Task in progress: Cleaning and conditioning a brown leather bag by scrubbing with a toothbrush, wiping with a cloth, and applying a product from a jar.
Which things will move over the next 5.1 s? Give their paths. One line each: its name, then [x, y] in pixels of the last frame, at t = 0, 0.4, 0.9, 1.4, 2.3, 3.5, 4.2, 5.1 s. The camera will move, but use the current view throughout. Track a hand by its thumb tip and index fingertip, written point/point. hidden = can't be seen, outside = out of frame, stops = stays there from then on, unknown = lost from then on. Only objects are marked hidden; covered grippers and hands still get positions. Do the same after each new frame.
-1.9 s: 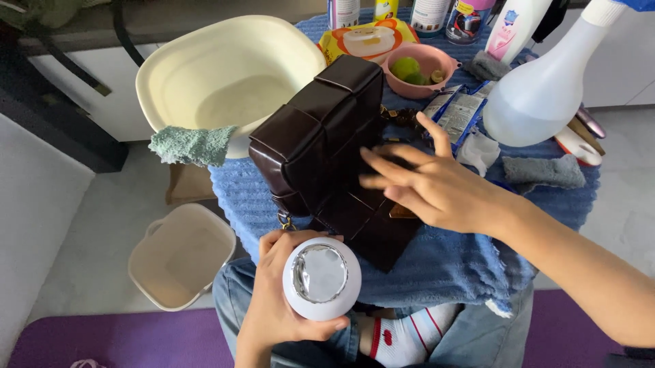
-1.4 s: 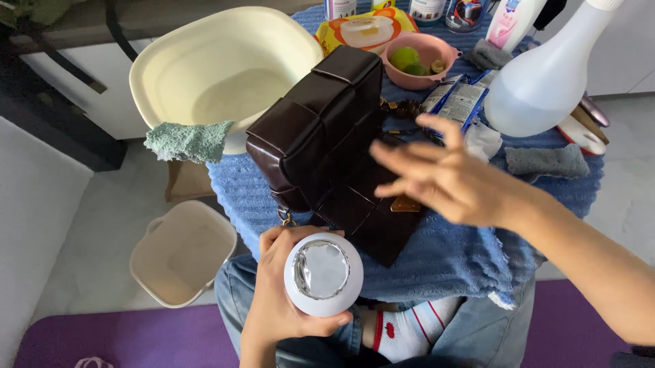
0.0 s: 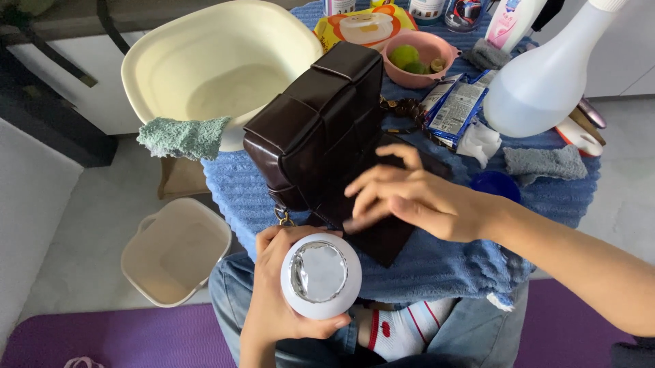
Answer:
white jar with torn foil seal: [320, 276] [313, 280] [312, 280] [311, 280] [311, 283] [363, 364] [325, 263] [324, 267]
left hand: [350, 325]/[328, 244] [333, 333]/[326, 247] [331, 333]/[325, 246] [328, 334]/[324, 246] [329, 337]/[325, 248] outside/[378, 326] [359, 299]/[320, 228] [357, 305]/[319, 231]
right hand: [382, 202]/[355, 222] [363, 224]/[354, 221] [378, 232]/[343, 210] [386, 231]/[347, 204] [365, 236]/[332, 183] outside [390, 210]/[376, 150] [375, 197]/[359, 147]

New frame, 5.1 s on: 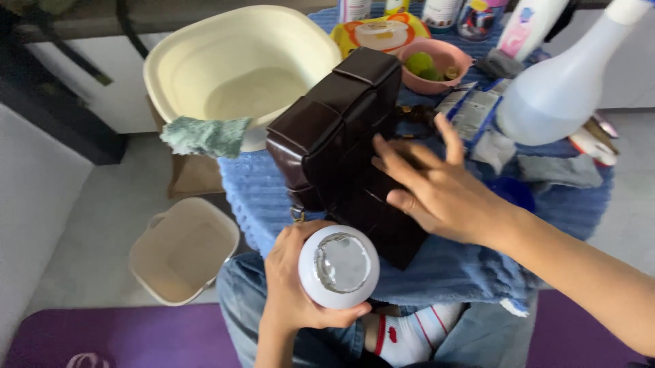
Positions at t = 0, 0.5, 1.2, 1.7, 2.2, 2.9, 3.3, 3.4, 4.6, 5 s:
white jar with torn foil seal: [339, 267] [339, 266] [338, 268] [336, 262] [348, 276] [361, 283] [347, 294] [343, 291] [342, 259] [359, 272]
left hand: [372, 305]/[334, 231] [371, 305]/[336, 231] [372, 308]/[336, 233] [366, 300]/[334, 227] [387, 313]/[341, 236] [406, 318]/[354, 243] [383, 326]/[335, 259] [382, 324]/[333, 259] [363, 270]/[336, 221] [367, 278]/[352, 233]
right hand: [391, 199]/[375, 150] [400, 196]/[386, 171] [420, 199]/[390, 176] [416, 193]/[399, 164] [429, 217]/[407, 169] [434, 242]/[410, 187] [425, 239]/[403, 183] [431, 235]/[398, 188] [423, 243]/[396, 242] [397, 288]/[363, 271]

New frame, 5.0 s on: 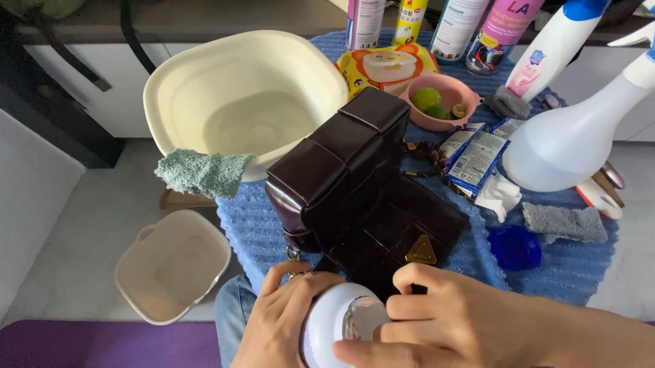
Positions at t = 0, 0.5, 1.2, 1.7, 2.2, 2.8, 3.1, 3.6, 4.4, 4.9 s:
white jar with torn foil seal: [345, 329] [351, 332] [325, 322] stops
left hand: [353, 336]/[339, 283] [346, 340]/[346, 284] outside/[328, 281] outside/[328, 280] outside/[326, 283] outside/[328, 282] outside/[328, 283] outside/[327, 283] stops
right hand: [384, 360]/[345, 342] [392, 360]/[352, 348] [390, 263]/[373, 208] [388, 255]/[375, 203] [388, 240]/[374, 207] [374, 237]/[379, 231] [372, 247]/[373, 238] [378, 246]/[357, 220] [386, 244]/[362, 224] [381, 253]/[355, 228]

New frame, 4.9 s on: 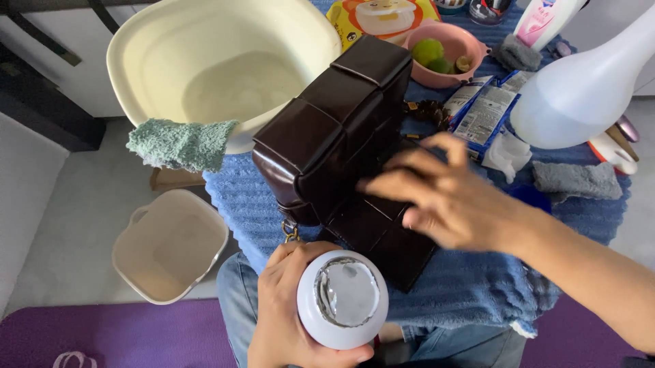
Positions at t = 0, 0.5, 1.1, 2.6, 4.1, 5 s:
white jar with torn foil seal: [343, 300] [341, 299] [343, 301] [341, 302] [343, 279] [339, 274]
left hand: [380, 351]/[344, 258] [380, 350]/[344, 258] [382, 358]/[345, 258] [381, 347]/[342, 255] [393, 335]/[327, 230] [378, 322]/[332, 233]
right hand: [406, 218]/[370, 192] [422, 202]/[380, 185] [440, 206]/[401, 215] [398, 247]/[367, 196] [410, 225]/[380, 186] [411, 216]/[396, 202]

